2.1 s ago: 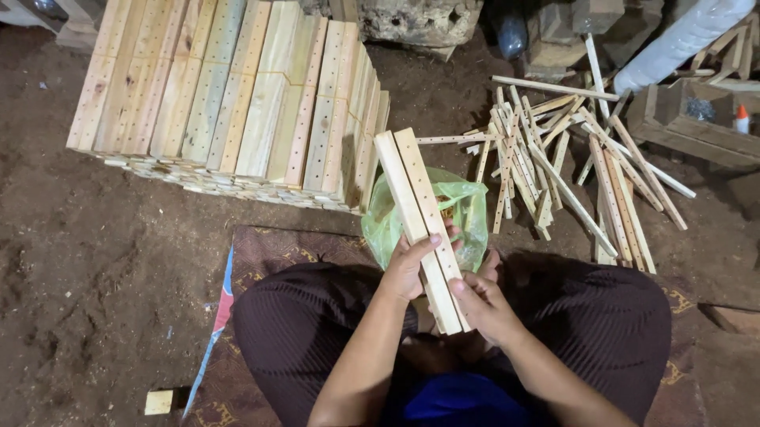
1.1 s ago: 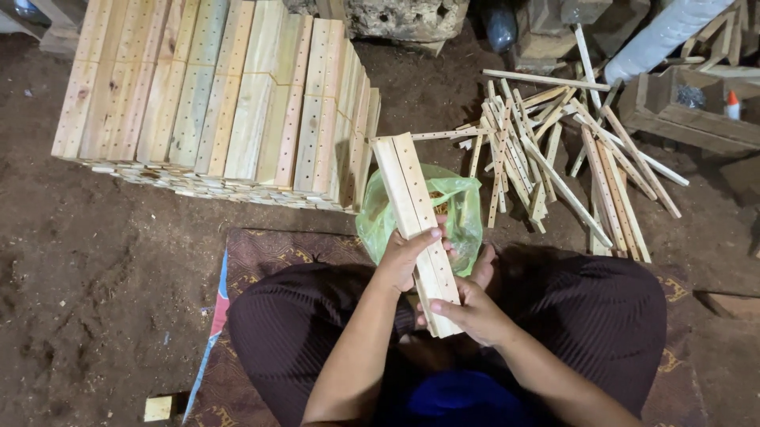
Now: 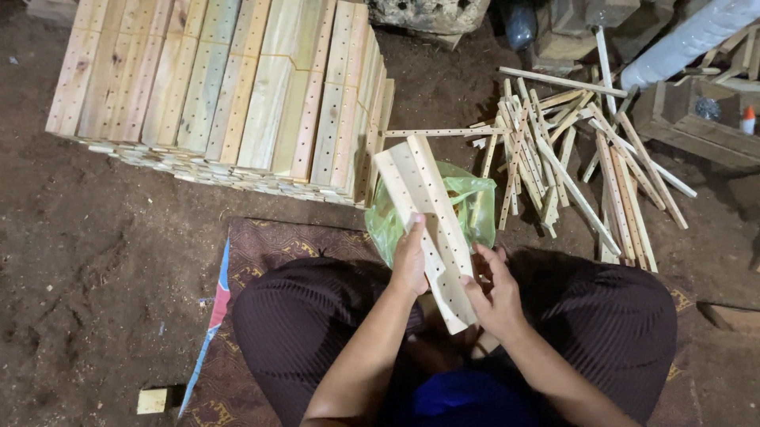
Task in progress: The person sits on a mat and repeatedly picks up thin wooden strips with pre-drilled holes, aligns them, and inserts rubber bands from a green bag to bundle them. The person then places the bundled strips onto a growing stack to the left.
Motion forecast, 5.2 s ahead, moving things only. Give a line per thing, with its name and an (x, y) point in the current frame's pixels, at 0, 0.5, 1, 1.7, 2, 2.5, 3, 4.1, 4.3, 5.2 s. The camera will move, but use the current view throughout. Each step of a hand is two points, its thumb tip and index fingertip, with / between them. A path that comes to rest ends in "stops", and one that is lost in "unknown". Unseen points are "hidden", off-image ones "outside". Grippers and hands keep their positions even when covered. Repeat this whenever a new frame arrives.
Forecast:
bundle of pale drilled wooden strips: (430, 232) (443, 236) (435, 234) (436, 238) (434, 243) (428, 227) (407, 203) (448, 241) (463, 257) (427, 204)
left hand: (416, 213)/(434, 222) (419, 208)/(440, 221) (426, 222)/(432, 222) (444, 229)/(436, 224) (451, 232)/(444, 219) (440, 209)/(430, 204) (424, 190)/(412, 182) (461, 246)/(453, 232) (476, 268)/(473, 251) (437, 201)/(428, 195)
right hand: (463, 278)/(477, 245) (448, 292)/(463, 252) (450, 281)/(481, 242) (464, 268)/(468, 246) (450, 278)/(460, 254) (456, 270)/(441, 261) (480, 289)/(463, 309) (529, 190)/(507, 179) (490, 147)/(475, 140) (436, 318)/(456, 228)

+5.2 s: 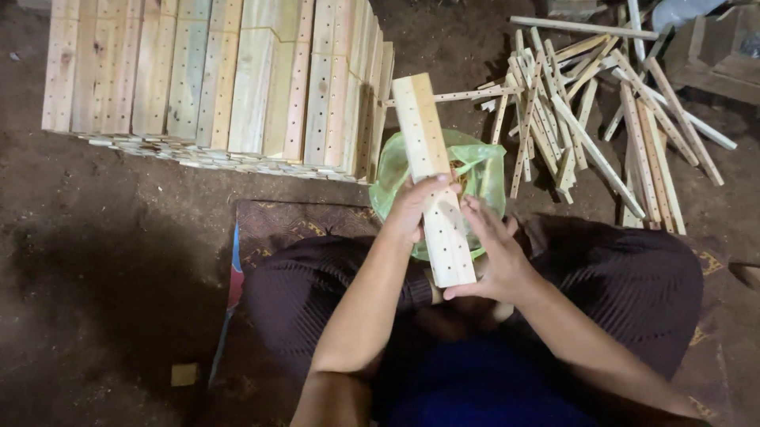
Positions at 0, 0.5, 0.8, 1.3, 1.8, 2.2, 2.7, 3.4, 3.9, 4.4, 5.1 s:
bundle of pale drilled wooden strips: (433, 180) (416, 185) (428, 180) (433, 184) (456, 196) (480, 212) (467, 196) (479, 188) (491, 208) (538, 156) (517, 169)
yellow rubber band: hidden hidden hidden (461, 191) (497, 162) hidden hidden (503, 113) (517, 154) (521, 151) (525, 146)
left hand: (445, 177)/(436, 170) (434, 192)/(425, 181) (448, 192)/(440, 184) (451, 196)/(444, 189) (466, 215)/(463, 209) (468, 244)/(459, 238) (466, 216)/(466, 212) (485, 218)/(484, 212) (492, 235)/(496, 232) (492, 235)/(488, 224) (486, 244)/(488, 233)
right hand: (445, 300)/(465, 206) (469, 199)/(472, 195) (461, 200)/(456, 191) (472, 183)/(470, 190) (503, 170)/(514, 142) (519, 171)/(517, 157) (525, 159)/(499, 199) (510, 133)/(533, 105) (516, 120)/(515, 109) (584, 91)/(566, 94) (534, 124)/(515, 126)

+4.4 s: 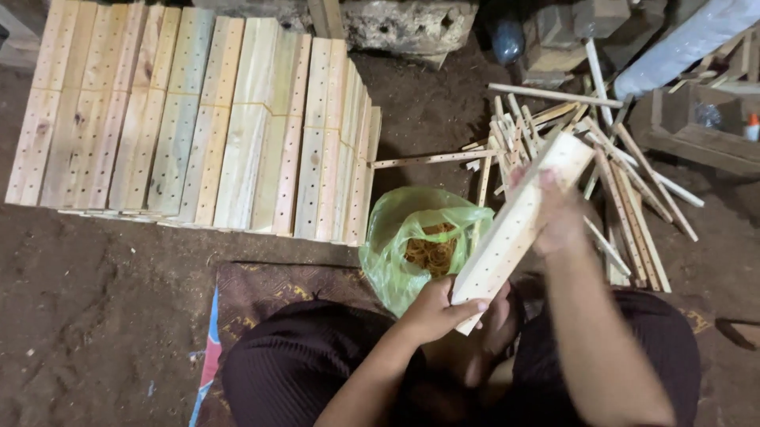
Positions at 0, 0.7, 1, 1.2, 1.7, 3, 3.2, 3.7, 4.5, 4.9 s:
bundle of pale drilled wooden strips: (518, 230) (499, 243) (488, 235) (492, 235) (479, 225) (291, 123) stops
yellow rubber band: (501, 224) (505, 220) (490, 229) (490, 225) (477, 215) (292, 108) stops
left hand: (478, 309)/(474, 294) (473, 319)/(474, 305) (471, 310)/(467, 299) (474, 311)/(472, 298) (468, 303)/(466, 295) (291, 230)/(233, 236) (373, 241)/(312, 233) (550, 250)/(531, 222) (539, 246)/(534, 246) (536, 251)/(524, 247)
right hand: (556, 170)/(540, 170) (512, 199)/(493, 197) (479, 225)/(467, 223) (509, 207)/(477, 204) (498, 210)/(483, 217) (316, 116)/(341, 76) (456, 139)/(466, 119) (545, 242)/(545, 245) (635, 222)/(642, 229) (624, 220)/(633, 222)

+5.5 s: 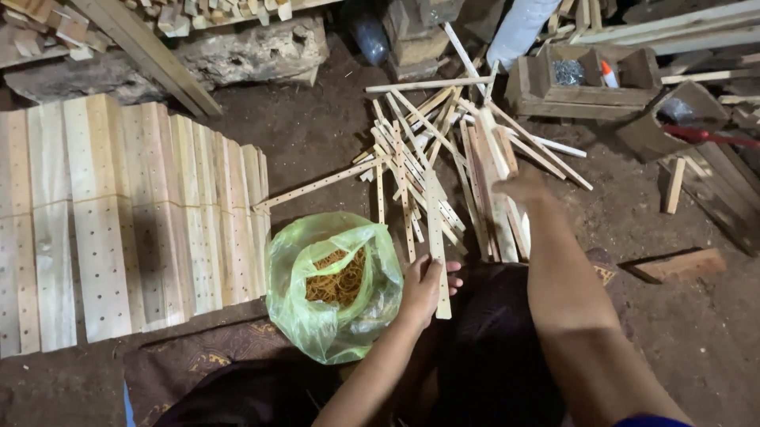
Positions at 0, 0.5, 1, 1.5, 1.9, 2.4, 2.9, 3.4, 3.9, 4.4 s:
bundle of orange-tinted drilled wooden strips: (437, 243) (425, 244) (422, 217) (421, 222) (412, 227) (402, 222) (395, 226) (395, 230) (394, 247) (362, 302)
left hand: (438, 264)/(433, 258) (426, 264)/(418, 259) (426, 243)/(418, 238) (433, 247)/(423, 239) (414, 245)/(428, 261) (420, 247)/(415, 256) (410, 252)/(404, 249) (409, 259)/(405, 253) (409, 284)/(401, 274) (383, 340)/(368, 318)
right hand: (496, 194)/(516, 179) (478, 183)/(487, 170) (467, 172)/(471, 168) (424, 202)/(430, 187) (456, 208)/(463, 205) (445, 222)/(448, 211) (450, 197)/(462, 195) (464, 190)/(470, 196) (417, 265)/(417, 256) (377, 308)/(386, 279)

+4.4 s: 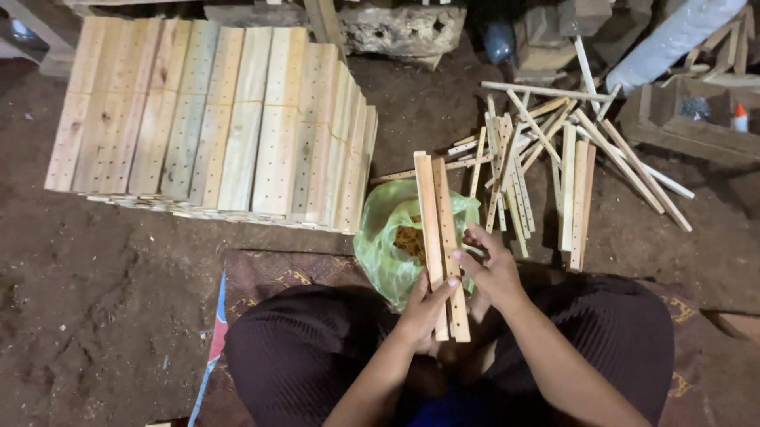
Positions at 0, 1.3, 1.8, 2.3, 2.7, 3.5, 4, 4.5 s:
bundle of orange-tinted drilled wooden strips: (442, 247) (462, 291) (412, 233) (394, 220) (376, 235) (401, 242) (404, 240) (412, 243)
yellow rubber band: hidden hidden hidden hidden hidden (429, 257) (439, 256) (451, 220)
left hand: (456, 280)/(439, 265) (475, 326)/(476, 314) (437, 247)/(437, 251) (437, 239)/(430, 235) (412, 257)/(407, 246) (430, 268)/(428, 259) (431, 263)/(428, 259) (429, 274)/(430, 274)
right hand: (456, 253)/(466, 233) (453, 184)/(444, 187) (524, 167)/(502, 150) (479, 255)/(461, 255) (442, 246)/(442, 253) (435, 261)/(433, 259) (456, 229)/(457, 236) (451, 216)/(458, 196)

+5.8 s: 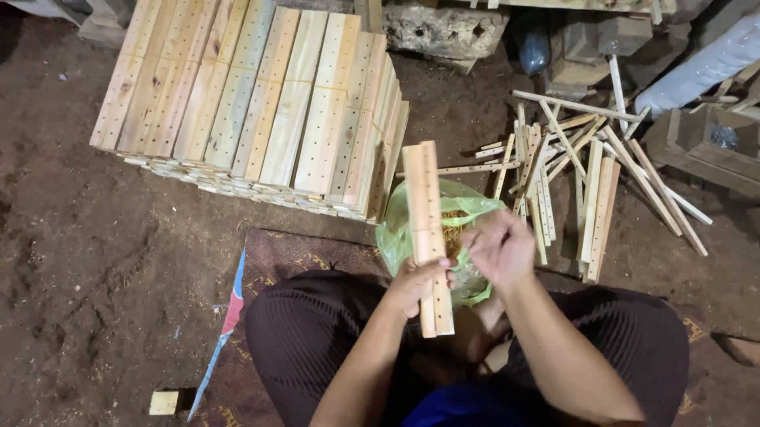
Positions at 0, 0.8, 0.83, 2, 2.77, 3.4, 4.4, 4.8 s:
bundle of orange-tinted drilled wooden strips: (429, 238) (459, 259) (460, 259) (465, 258) (454, 242) (457, 234) (485, 230) (475, 222)
yellow rubber band: hidden (483, 196) (483, 197) (473, 231) (458, 215) (458, 206) (490, 211) (479, 210)
left hand: (447, 261)/(443, 261) (461, 304)/(456, 304) (461, 304)/(456, 305) (471, 292)/(470, 282) (466, 262)/(465, 265) (473, 261)/(470, 252) (476, 309)/(474, 302) (473, 299)/(470, 292)
right hand: (497, 210)/(506, 228) (480, 176)/(478, 167) (480, 177)/(477, 171) (487, 182)/(468, 173) (485, 176)/(483, 174) (500, 224)/(496, 221) (484, 219)/(471, 222) (479, 215)/(472, 219)

